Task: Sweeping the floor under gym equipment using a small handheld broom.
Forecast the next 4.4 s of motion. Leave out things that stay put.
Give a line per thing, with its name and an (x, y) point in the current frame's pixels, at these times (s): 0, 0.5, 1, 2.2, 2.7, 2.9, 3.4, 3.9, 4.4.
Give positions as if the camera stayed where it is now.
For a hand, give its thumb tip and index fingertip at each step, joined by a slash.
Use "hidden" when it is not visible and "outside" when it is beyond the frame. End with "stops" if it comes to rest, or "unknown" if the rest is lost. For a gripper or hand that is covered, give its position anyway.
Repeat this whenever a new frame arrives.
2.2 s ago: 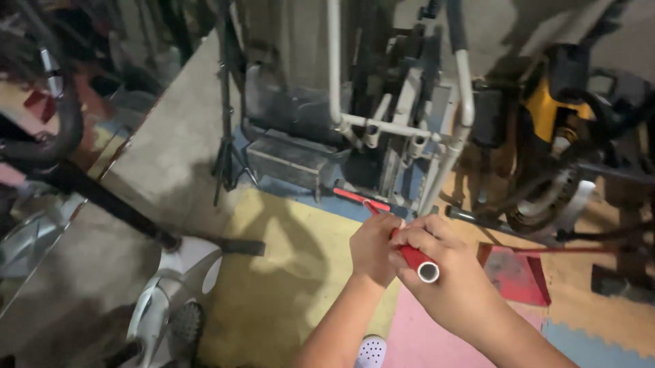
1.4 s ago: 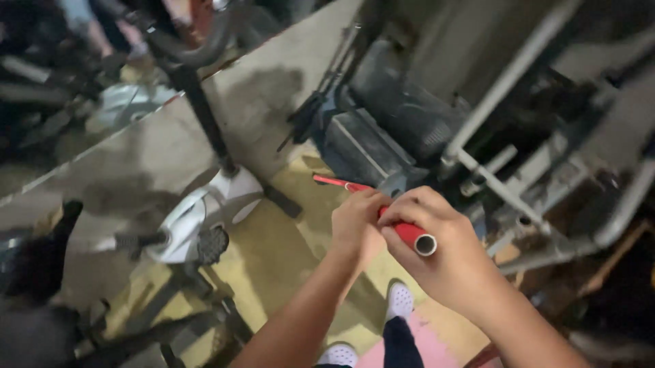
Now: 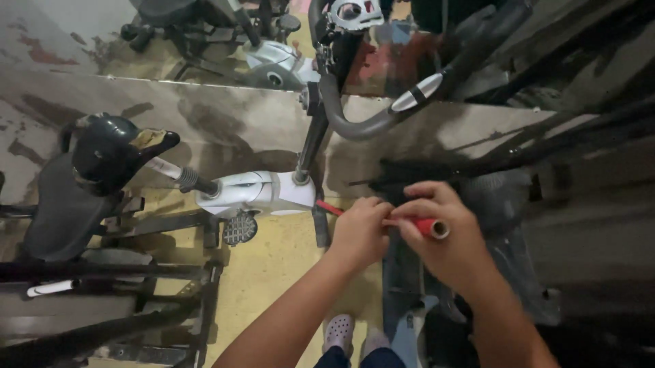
red broom: (389, 222) (403, 149) (408, 149) (409, 165) (401, 177) (395, 175) (385, 203) (388, 222) (382, 214)
white and black exercise bike: (292, 189) (292, 189) (331, 154) (327, 149) (310, 156) (306, 158) (300, 171) (297, 187) (275, 206)
left hand: (384, 232)/(389, 217) (390, 143)/(390, 102) (389, 120)/(387, 116) (400, 143)/(397, 135) (399, 140)/(395, 138) (392, 140)/(390, 136) (386, 173)/(384, 162) (388, 180)/(389, 176) (369, 198)/(368, 140)
right hand: (402, 225)/(395, 214) (406, 149)/(396, 135) (398, 140)/(397, 134) (401, 143)/(407, 116) (400, 152)/(399, 151) (394, 153)/(396, 151) (386, 175)/(385, 176) (390, 196)/(392, 195) (379, 200)/(369, 184)

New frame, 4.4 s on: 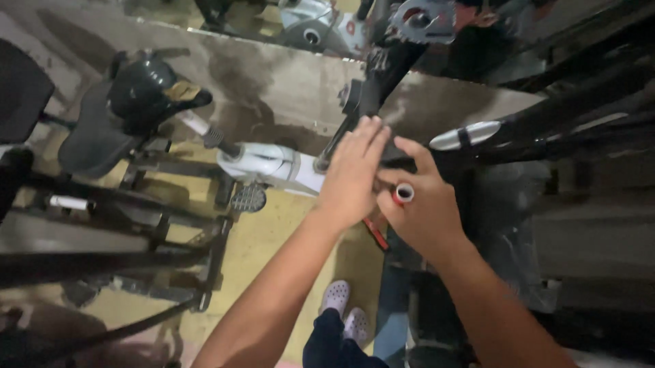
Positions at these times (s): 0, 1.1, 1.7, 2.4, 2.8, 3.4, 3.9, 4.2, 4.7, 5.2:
red broom: (387, 210) (246, 180) (279, 188) (266, 127) (228, 88) (241, 79) (249, 77) (244, 75) (244, 52) (282, 85)
left hand: (377, 190)/(384, 130) (262, 201)/(272, 179) (283, 198)/(297, 183) (271, 141)/(284, 127) (244, 111)/(254, 97) (246, 100)/(256, 95) (249, 90)/(252, 93) (251, 86)/(255, 84) (252, 73)/(256, 66) (289, 103)/(295, 99)
right hand: (385, 194)/(378, 176) (224, 154)/(218, 127) (272, 220)/(263, 199) (250, 129)/(254, 129) (202, 80)/(207, 81) (230, 63)/(234, 63) (243, 62)/(247, 62) (243, 73)/(245, 71) (233, 36)/(233, 38) (269, 63)/(271, 63)

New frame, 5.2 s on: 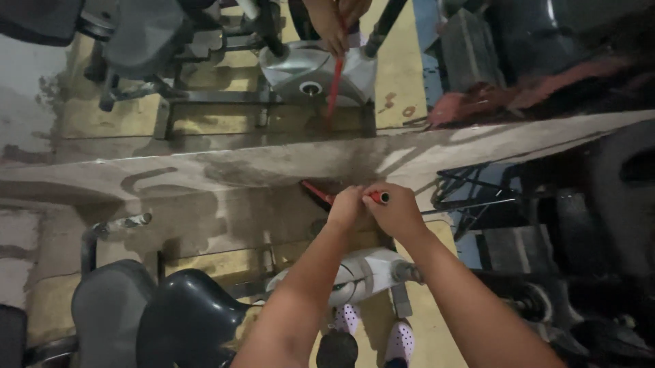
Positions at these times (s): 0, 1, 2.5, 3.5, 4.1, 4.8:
red broom: (363, 197) (408, 202) (447, 175) (449, 195) (450, 193) (464, 269)
left hand: (361, 201)/(364, 191) (401, 209)/(404, 206) (431, 185)/(432, 187) (442, 207)/(450, 205) (444, 210)/(454, 205) (461, 271)/(465, 257)
right hand: (366, 198)/(363, 193) (418, 197)/(419, 200) (456, 162)/(456, 177) (465, 199)/(468, 208) (460, 200)/(466, 210) (466, 295)/(480, 295)

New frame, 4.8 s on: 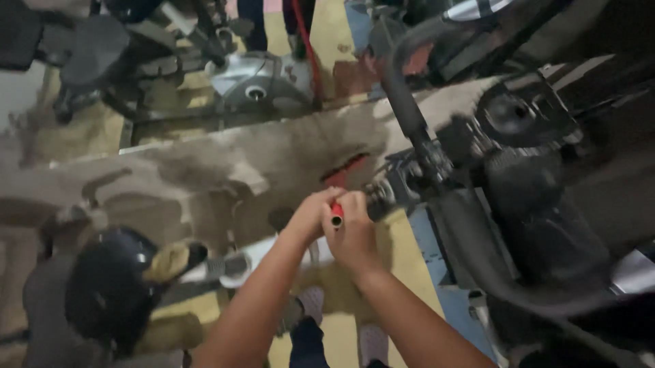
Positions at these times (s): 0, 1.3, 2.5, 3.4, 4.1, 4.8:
red broom: (337, 199) outside outside (540, 321) (489, 280) (459, 260)
left hand: (346, 209)/(350, 199) outside outside (547, 332)/(545, 322) (495, 287)/(492, 276) (464, 275)/(461, 260)
right hand: (324, 208)/(336, 208) outside outside (584, 362)/(573, 348) (526, 321)/(517, 309) (487, 301)/(479, 284)

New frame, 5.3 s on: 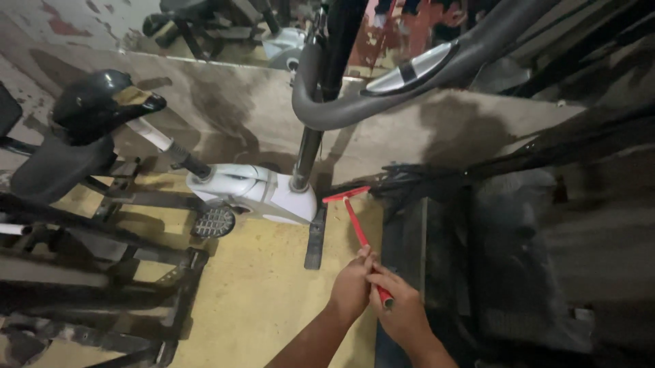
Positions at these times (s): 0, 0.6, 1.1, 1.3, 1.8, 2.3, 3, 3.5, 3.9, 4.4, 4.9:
red broom: (363, 243) (378, 251) (365, 255) (368, 274) (361, 272) outside (370, 346) (371, 365) (388, 336) outside outside
left hand: (374, 272)/(375, 254) (393, 277)/(398, 269) (375, 279)/(380, 270) (379, 300)/(384, 292) (371, 301)/(377, 287) outside outside/(402, 339) outside/(402, 363) (404, 354)/(408, 339) outside outside
right hand: (374, 293)/(371, 276) (395, 285)/(394, 275) (377, 291)/(376, 276) (383, 317)/(379, 304) (368, 324)/(369, 306) outside outside outside outside outside outside

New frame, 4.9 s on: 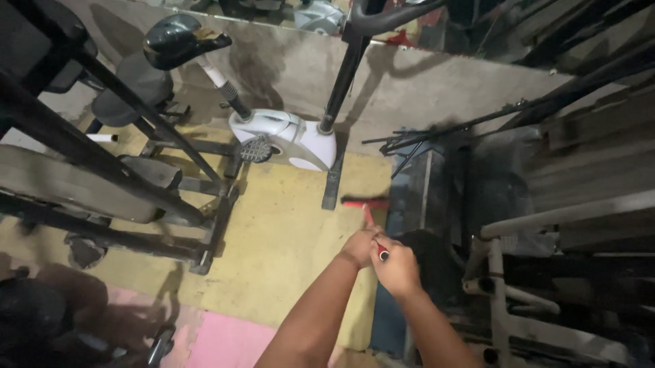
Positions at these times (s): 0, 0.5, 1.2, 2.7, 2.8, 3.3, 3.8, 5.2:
red broom: (370, 225) (365, 244) (337, 263) (315, 215) (328, 207) (364, 168) (369, 164) (370, 188)
left hand: (384, 245)/(385, 243) (375, 254)/(378, 249) (349, 270)/(351, 271) (319, 224)/(326, 218) (328, 219)/(337, 211) (386, 189)/(385, 187) (373, 181)/(377, 175) (388, 204)/(385, 201)
right hand: (375, 250)/(377, 241) (378, 245)/(381, 243) (335, 260)/(340, 263) (307, 221)/(314, 206) (326, 214)/(325, 202) (376, 188)/(373, 176) (367, 181)/(366, 173) (389, 197)/(383, 196)

